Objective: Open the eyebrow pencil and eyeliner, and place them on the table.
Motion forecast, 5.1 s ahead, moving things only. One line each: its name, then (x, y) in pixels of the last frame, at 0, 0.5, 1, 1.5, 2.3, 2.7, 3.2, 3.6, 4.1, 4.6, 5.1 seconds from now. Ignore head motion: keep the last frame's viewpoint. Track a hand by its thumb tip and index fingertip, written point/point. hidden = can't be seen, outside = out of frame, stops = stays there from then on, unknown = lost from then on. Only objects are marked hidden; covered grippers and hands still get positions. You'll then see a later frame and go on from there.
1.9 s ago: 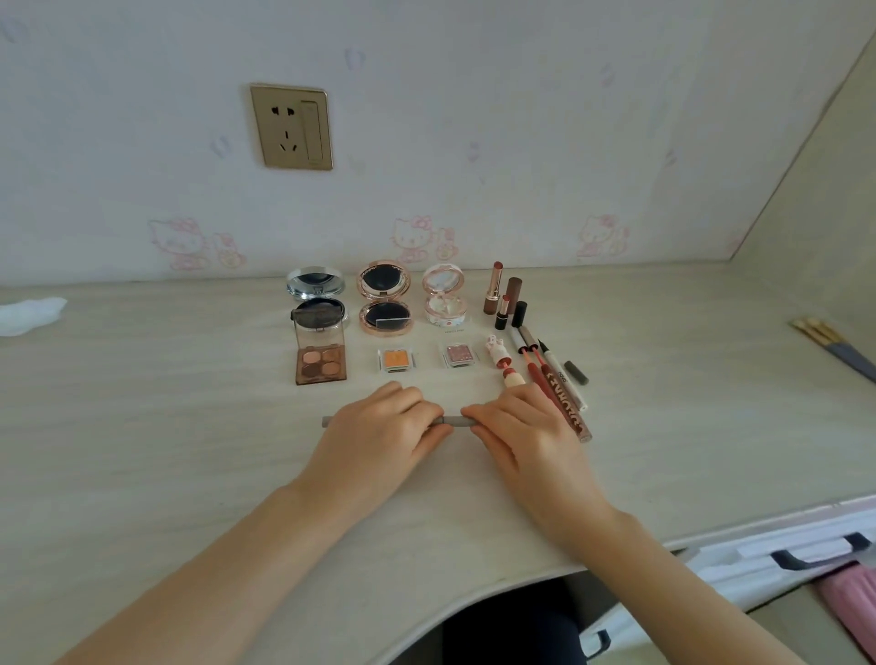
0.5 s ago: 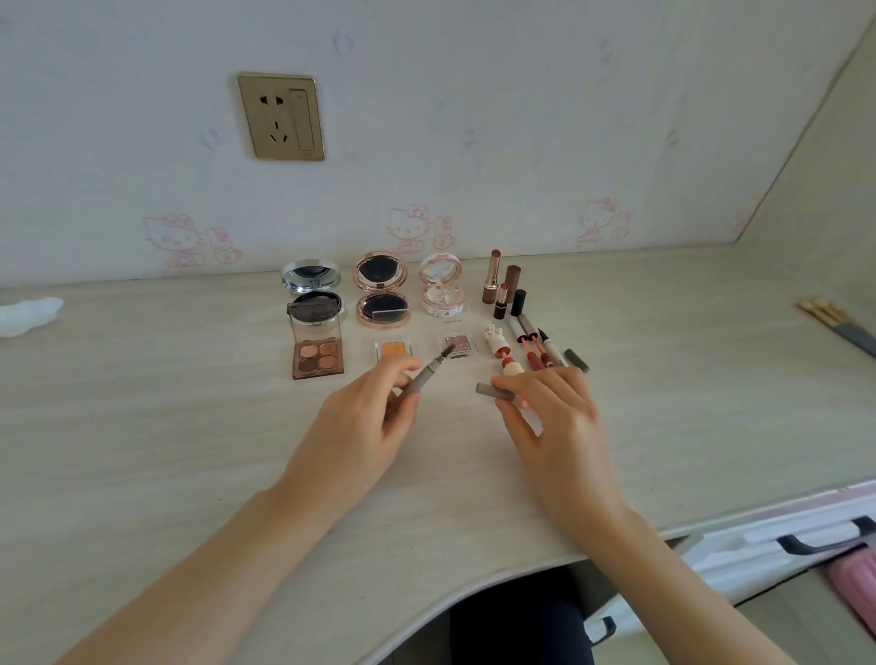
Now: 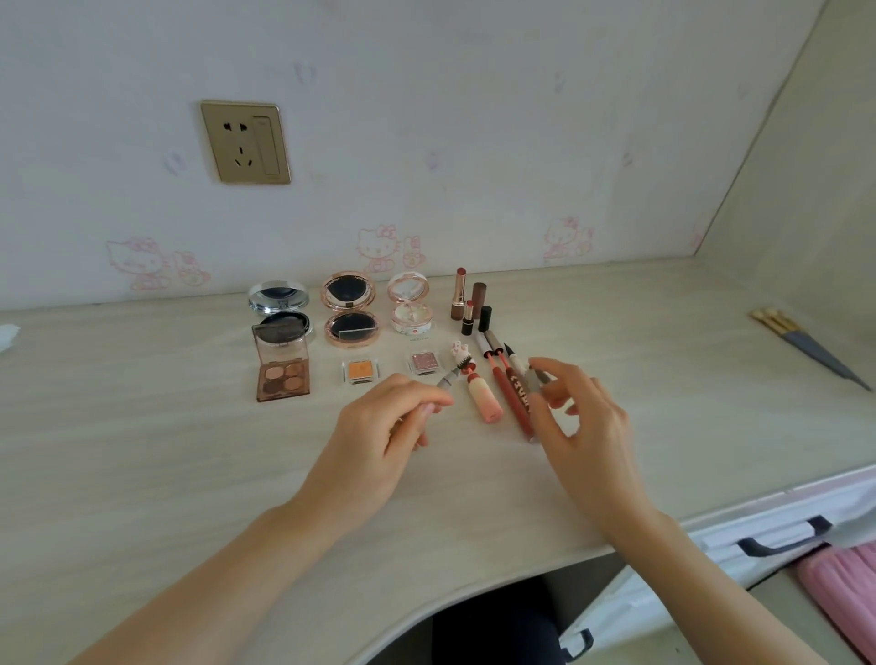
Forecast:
gray eyebrow pencil: (431, 394) (560, 393) (570, 405) (580, 396) (544, 381) stops
small gray pencil cap: (543, 377) (621, 369) (619, 391) (604, 392) (551, 373) stops
pair of gray and gold makeup brushes: (794, 340) (794, 340) (794, 340) (794, 340) (794, 340) (794, 340) (794, 340) (794, 340) (799, 342) (753, 344) (749, 316)
bunch of three gray and gold makeup brushes: (813, 344) (813, 344) (813, 344) (813, 344) (813, 344) (813, 344) (813, 344) (813, 344) (813, 344) (813, 348) (840, 349)
left hand: (426, 402)/(452, 397) (583, 375)/(582, 361) (599, 379)/(566, 378) (615, 439)/(595, 412) (577, 406)/(560, 393) (584, 397)/(568, 383) (654, 385)/(650, 373) (756, 372)/(753, 363) (807, 343)/(800, 317) (778, 326)/(764, 323) (778, 303)/(755, 308)
right hand: (533, 397)/(526, 364) (616, 377)/(614, 356) (612, 392)/(605, 385) (614, 398)/(600, 384) (564, 378)/(548, 369) (582, 377)/(567, 362) (698, 382)/(687, 360) (823, 375)/(810, 361) (840, 337)/(839, 334) (829, 342)/(822, 343) (836, 335)/(835, 346)

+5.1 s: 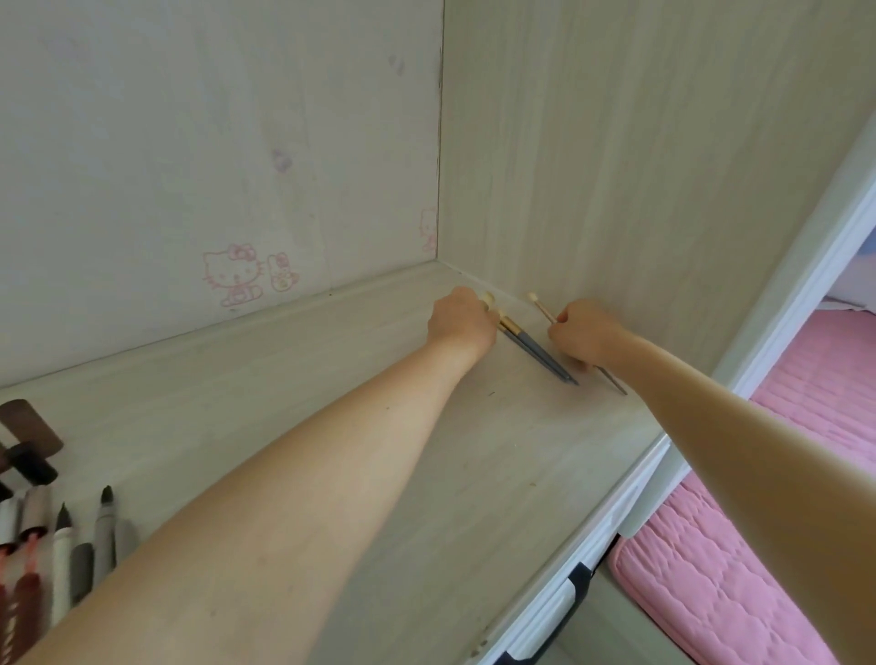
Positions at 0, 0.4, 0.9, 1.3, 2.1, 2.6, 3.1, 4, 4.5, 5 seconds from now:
pair of gray and gold makeup brushes: (472, 329) (485, 338) (477, 354) (461, 350) (378, 370) (8, 562) outside outside outside outside
bunch of three gray and gold makeup brushes: (561, 346) (556, 346) (556, 343) (534, 339) (508, 350) (328, 475) outside outside outside outside
left hand: (489, 309)/(475, 318) (505, 322)/(484, 319) (482, 330)/(468, 326) (469, 331)/(457, 330) (387, 356)/(401, 354) (86, 513)/(125, 507) outside outside outside outside
right hand: (555, 329)/(559, 341) (531, 345)/(550, 346) (540, 332)/(553, 349) (529, 321)/(549, 317) (497, 339)/(501, 359) (327, 449)/(310, 452) outside outside outside unknown

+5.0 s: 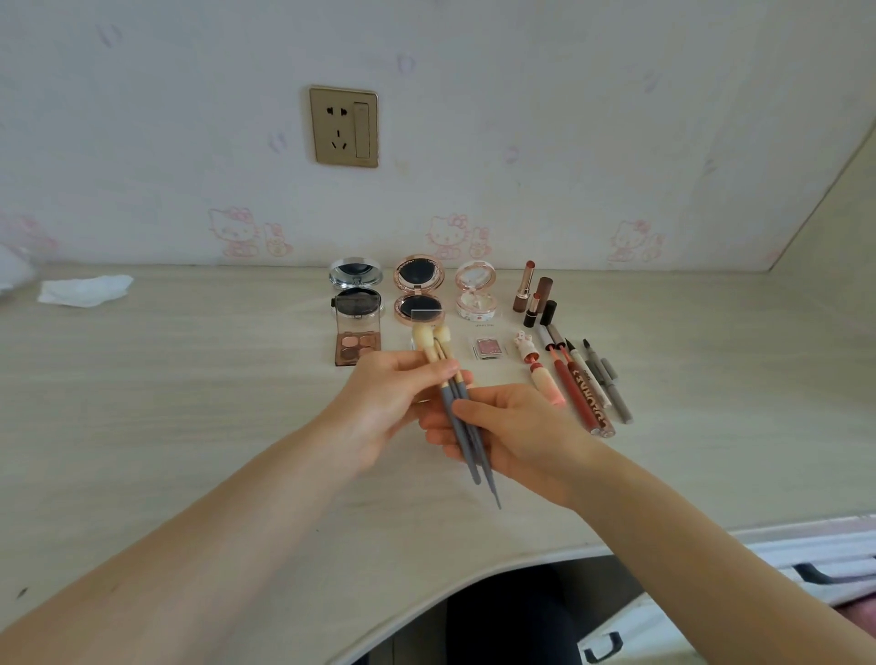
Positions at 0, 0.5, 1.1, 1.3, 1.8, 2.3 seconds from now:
bunch of three gray and gold makeup brushes: (457, 409) (430, 391) (440, 406) (433, 417) (425, 424) (417, 418)
left hand: (457, 365)/(463, 373) (455, 362)/(459, 369) (447, 423)/(447, 391) (409, 436)/(426, 405) (384, 444)/(403, 414) (364, 439)/(390, 422)
right hand: (450, 407)/(428, 409) (492, 355)/(490, 296) (502, 391)/(492, 381) (501, 407)/(493, 398) (509, 422)/(497, 383) (492, 429)/(472, 407)

